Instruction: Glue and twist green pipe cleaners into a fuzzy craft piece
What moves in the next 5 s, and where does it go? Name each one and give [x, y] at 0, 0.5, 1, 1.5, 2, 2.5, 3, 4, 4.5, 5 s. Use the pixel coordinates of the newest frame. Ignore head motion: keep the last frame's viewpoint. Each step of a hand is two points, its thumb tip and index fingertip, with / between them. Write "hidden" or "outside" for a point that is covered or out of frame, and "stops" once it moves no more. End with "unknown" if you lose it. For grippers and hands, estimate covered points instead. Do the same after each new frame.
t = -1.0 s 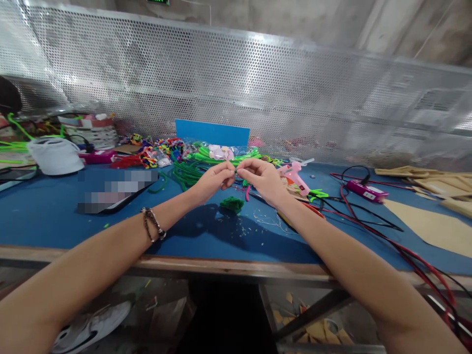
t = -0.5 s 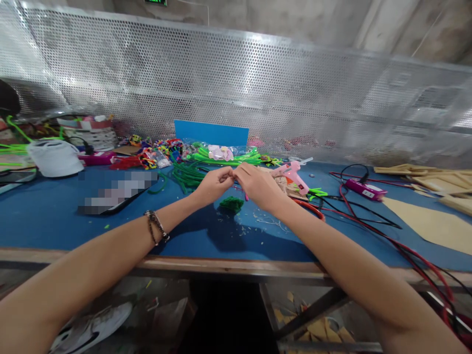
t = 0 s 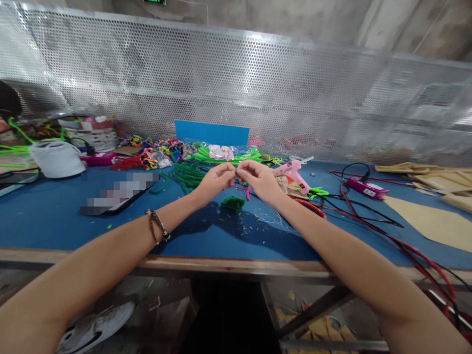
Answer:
dark green fuzzy craft piece: [232, 205] [232, 205] [233, 206] [234, 197] [229, 188] [230, 179] [215, 160] [233, 203] stops
short dark green pipe cleaner: [236, 172] [235, 174] [246, 181] [234, 191] [230, 181] hidden hidden hidden hidden hidden
short dark green pipe cleaner: hidden hidden hidden hidden hidden hidden hidden [238, 181] [238, 171] [239, 173]
left hand: [234, 175]/[234, 178] [236, 179]/[235, 181] [231, 218]/[241, 207] [235, 206]/[239, 202] [232, 197]/[238, 191] [236, 194]/[241, 185] [224, 164]/[220, 165] [238, 181]/[233, 190] [235, 168]/[234, 178] [239, 175]/[237, 184]
right hand: [236, 172]/[238, 174] [238, 180]/[236, 182] [248, 181]/[250, 183] [238, 192]/[234, 200] [234, 182]/[230, 181] [231, 182]/[234, 182] [233, 186]/[229, 187] [241, 185]/[238, 184] [240, 171]/[242, 170] [243, 169]/[243, 167]

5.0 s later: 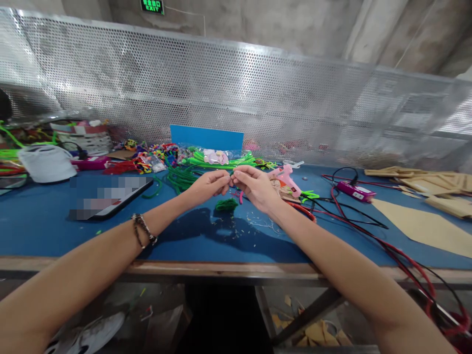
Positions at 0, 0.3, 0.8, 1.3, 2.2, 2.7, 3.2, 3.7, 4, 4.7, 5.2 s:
dark green fuzzy craft piece: [226, 206] [226, 206] [226, 206] [226, 206] [226, 206] [226, 206] [226, 205] [224, 198] [223, 199] [221, 194] [228, 195]
short dark green pipe cleaner: [231, 177] [232, 178] [230, 184] [231, 183] [232, 177] [230, 182] [237, 187] [226, 192] hidden hidden hidden
left hand: [230, 179]/[228, 188] [231, 181]/[227, 190] [230, 188]/[225, 195] [230, 187]/[223, 195] [232, 180]/[230, 185] [232, 185]/[229, 190] [229, 215]/[234, 202] [231, 208]/[236, 196] [230, 211]/[236, 200] [230, 206]/[227, 203] [234, 205]/[230, 201]
right hand: [234, 174]/[235, 171] [233, 176]/[234, 177] [235, 188]/[236, 191] [234, 182]/[235, 185] [234, 178]/[234, 181] [235, 185]/[232, 187] [239, 187]/[239, 191] [230, 194]/[229, 197] [227, 200]/[226, 203] [225, 200]/[222, 200] [251, 182]/[250, 186]

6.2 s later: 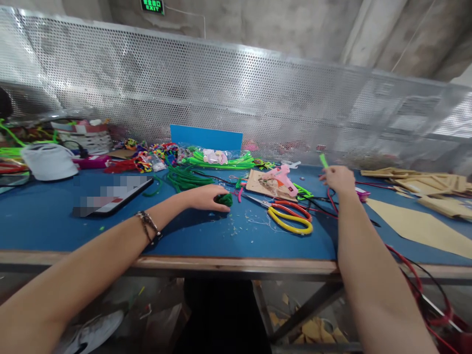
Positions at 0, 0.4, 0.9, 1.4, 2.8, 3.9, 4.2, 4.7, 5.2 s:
lime green pipe cleaner: [324, 161] [247, 169] [234, 176] [235, 180] [235, 180] [233, 183] [232, 187] [235, 184] [236, 178]
left hand: [229, 211]/[227, 202] [228, 175]/[237, 179] [231, 182]/[231, 193] [233, 185]/[234, 196] [234, 184]/[230, 198] [231, 183]/[229, 190] [231, 189]/[231, 196] [233, 186]/[232, 195] [233, 184]/[235, 192]
right hand: [325, 172]/[318, 175] [261, 169]/[255, 172] [237, 177]/[236, 178] [239, 176]/[241, 178] [236, 178]/[237, 179] [236, 183]/[236, 187] [238, 187]/[234, 191] [235, 184]/[235, 187] [237, 178]/[235, 180]

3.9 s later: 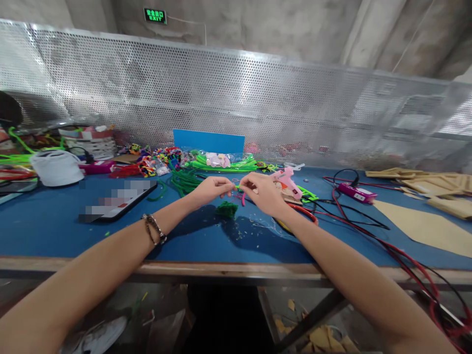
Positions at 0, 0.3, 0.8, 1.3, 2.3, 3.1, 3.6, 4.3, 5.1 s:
lime green pipe cleaner: [237, 187] [236, 190] [239, 187] [240, 181] [238, 184] [241, 191] [234, 197] hidden hidden
left hand: [235, 186]/[233, 194] [235, 192]/[235, 200] [237, 190]/[236, 198] [237, 187]/[240, 195] [237, 186]/[236, 193] [228, 215]/[236, 204] [232, 216]/[241, 206] [231, 214]/[236, 206] [235, 214]/[238, 208]
right hand: [240, 186]/[240, 190] [242, 191]/[238, 195] [239, 187]/[239, 190] [241, 181]/[239, 184] [239, 184]/[239, 187] [243, 188]/[241, 191] [236, 197]/[236, 200] [234, 208]/[231, 204] [241, 208]/[246, 216]

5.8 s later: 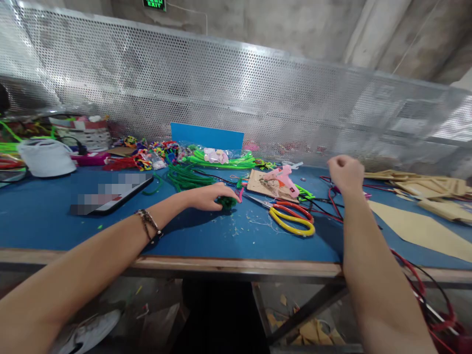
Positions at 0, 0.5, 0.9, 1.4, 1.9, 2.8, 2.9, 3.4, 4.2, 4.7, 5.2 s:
lime green pipe cleaner: hidden [304, 191] [298, 159] [236, 181] [240, 180] stops
left hand: [218, 205]/[240, 205] [218, 206]/[237, 206] [237, 205]/[242, 196] [239, 181]/[240, 193] [239, 183]/[235, 195] [239, 185]/[235, 197] [240, 186]/[234, 199] [239, 182]/[244, 194] [239, 186]/[241, 197] [241, 186]/[238, 200] [238, 185]/[240, 194]
right hand: [328, 164]/[321, 167] [308, 196]/[305, 197] [322, 148]/[322, 148] [241, 178]/[240, 178] [244, 182]/[244, 189] [245, 184]/[243, 189] [246, 184]/[243, 189] [244, 178]/[244, 180] [241, 181]/[242, 184] stops

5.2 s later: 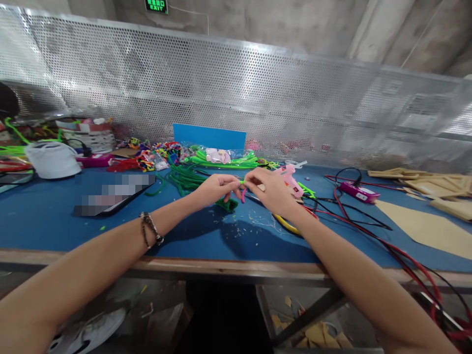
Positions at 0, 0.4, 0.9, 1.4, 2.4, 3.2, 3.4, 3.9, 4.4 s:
left hand: [239, 185]/[241, 194] [238, 181]/[238, 183] [239, 183]/[232, 198] [239, 182]/[237, 195] [240, 185]/[235, 197] [238, 188]/[239, 195] [238, 187]/[238, 189] [239, 186]/[237, 195] [242, 190]/[241, 194]

